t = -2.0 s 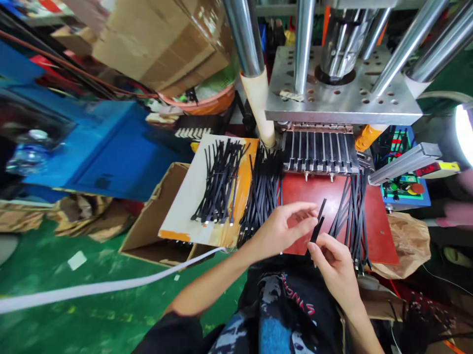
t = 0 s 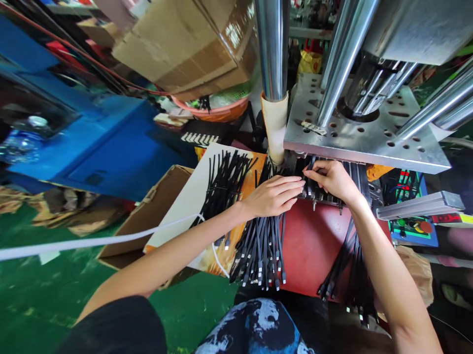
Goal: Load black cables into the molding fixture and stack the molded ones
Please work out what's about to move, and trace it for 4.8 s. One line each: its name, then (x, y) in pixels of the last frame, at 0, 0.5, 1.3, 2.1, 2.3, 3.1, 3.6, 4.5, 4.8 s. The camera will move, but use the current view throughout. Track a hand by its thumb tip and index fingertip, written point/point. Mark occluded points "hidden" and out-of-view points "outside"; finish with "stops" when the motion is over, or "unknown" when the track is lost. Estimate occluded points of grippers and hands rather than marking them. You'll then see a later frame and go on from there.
pair of black cables: (306, 175) (305, 174) (296, 169) (304, 170) (304, 170) (304, 170) (304, 170) (304, 170) hidden
pair of black cables: hidden hidden hidden hidden (284, 258) (324, 282) (336, 270) (320, 263) (312, 227)
left hand: (294, 198)/(305, 192) (303, 193)/(307, 189) (309, 212)/(309, 188) (294, 206)/(299, 188) (273, 290)/(277, 279) (338, 293)/(336, 288) (336, 298)/(335, 267) (348, 235)/(337, 237) (318, 174)/(316, 176)
right hand: (301, 171)/(309, 180) (304, 169)/(306, 166) (321, 187)/(309, 175) (310, 216)/(307, 210) (289, 272)/(290, 276) (325, 340)/outside (327, 295)/(323, 308) (311, 269)/(312, 280) (309, 268)/(312, 278)

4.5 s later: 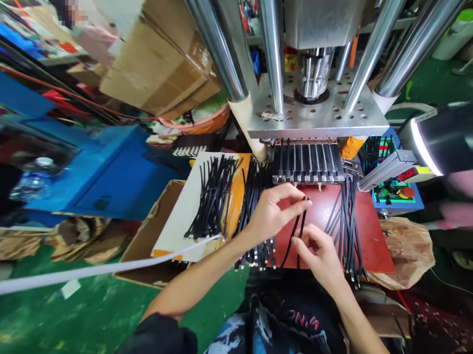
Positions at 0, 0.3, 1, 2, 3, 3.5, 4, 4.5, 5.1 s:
pair of black cables: (297, 232) (294, 208) (297, 163) (300, 162) (294, 161) stops
pair of black cables: hidden hidden hidden hidden (281, 264) (314, 249) (325, 256) (327, 250) (312, 245)
left hand: (312, 201)/(305, 205) (293, 160)/(291, 162) (290, 184)/(299, 175) (299, 147)/(299, 146) (287, 253)/(292, 252) (320, 261)/(320, 266) (328, 276)/(333, 287) (329, 242)/(330, 248) (333, 238)/(320, 233)
right hand: (294, 241)/(296, 251) (290, 239)/(296, 248) (296, 156)/(296, 157) (307, 141)/(303, 139) (309, 284)/(321, 300) (332, 259)/(335, 274) (324, 299)/(317, 288) (313, 261)/(316, 281) (312, 239)/(316, 254)

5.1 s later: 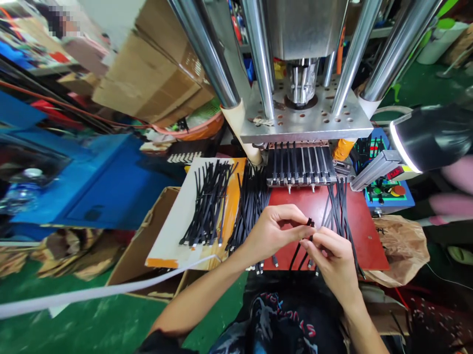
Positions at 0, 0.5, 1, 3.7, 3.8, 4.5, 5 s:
pair of black cables: (305, 244) (311, 207) (307, 162) hidden hidden hidden hidden
pair of black cables: hidden hidden hidden (285, 241) (293, 278) (332, 245) (338, 255)
left hand: (323, 236)/(312, 232) (302, 161)/(299, 166) (297, 188)/(305, 179) unknown
right hand: (306, 239)/(309, 253) (305, 217)/(315, 230) (300, 152)/(306, 161) (286, 260)/(294, 258) (302, 302)/(311, 302) (358, 277)/(352, 291) (342, 270)/(329, 267)

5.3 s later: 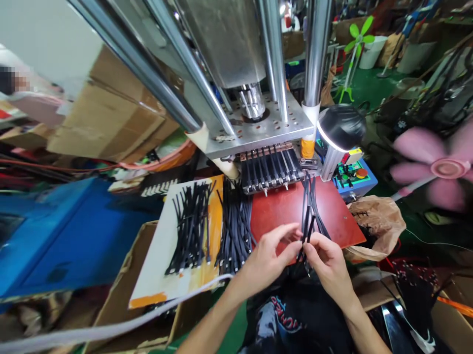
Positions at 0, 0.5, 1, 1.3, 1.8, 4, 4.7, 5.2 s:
pair of black cables: (306, 236) (298, 239) (278, 219) (293, 179) (286, 161) hidden hidden hidden
left hand: (304, 244)/(308, 233) (302, 226)/(304, 227) (284, 186)/(281, 191) (279, 158)/(278, 160) (286, 186)/(292, 175) unknown
right hand: (303, 244)/(304, 258) (301, 244)/(296, 240) (279, 247)/(288, 258) (293, 185)/(302, 194) (283, 157)/(291, 164) (337, 269)/(334, 267) (330, 241)/(329, 246) (331, 249)/(334, 252)

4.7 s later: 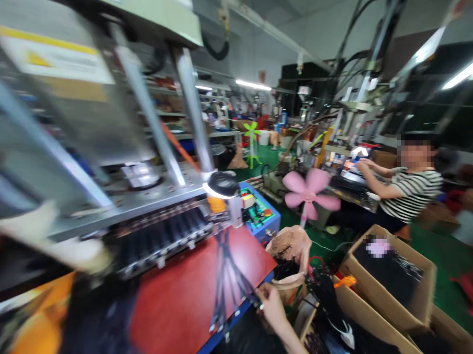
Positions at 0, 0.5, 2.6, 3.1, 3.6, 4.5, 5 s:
right hand: (258, 286)/(261, 295) (263, 297)/(268, 300) (231, 270)/(240, 263) (246, 258)/(245, 261) (244, 253)/(242, 252) (239, 261)/(244, 257) (245, 262)/(242, 262)

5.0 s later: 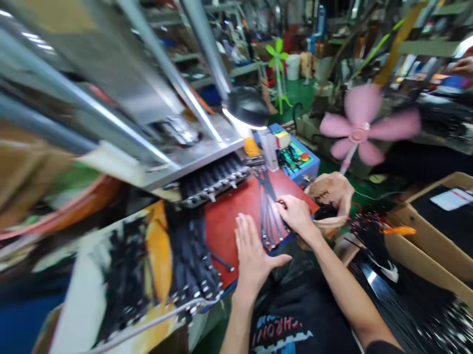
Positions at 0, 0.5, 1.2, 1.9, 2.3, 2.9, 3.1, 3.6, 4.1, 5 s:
bunch of molded black cables: (213, 179) (213, 179) (213, 179) (213, 179) (213, 179) (213, 179) (213, 179) (213, 179) (213, 179) (268, 237)
left hand: (289, 252)/(250, 217) (289, 251)/(259, 218) (273, 241)/(259, 227) (255, 245)/(255, 246) (269, 247)/(264, 232) (261, 244)/(261, 236) (260, 243)/(260, 236) (257, 243)/(252, 230) unknown
right hand: (277, 203)/(274, 203) (277, 204)/(275, 204) (278, 204)/(276, 204) (277, 205)/(276, 205) (277, 205)/(276, 205) (277, 204)/(275, 205) (276, 204)/(274, 205) (225, 175)/(221, 167) (203, 165)/(205, 159) (251, 224)/(257, 231)

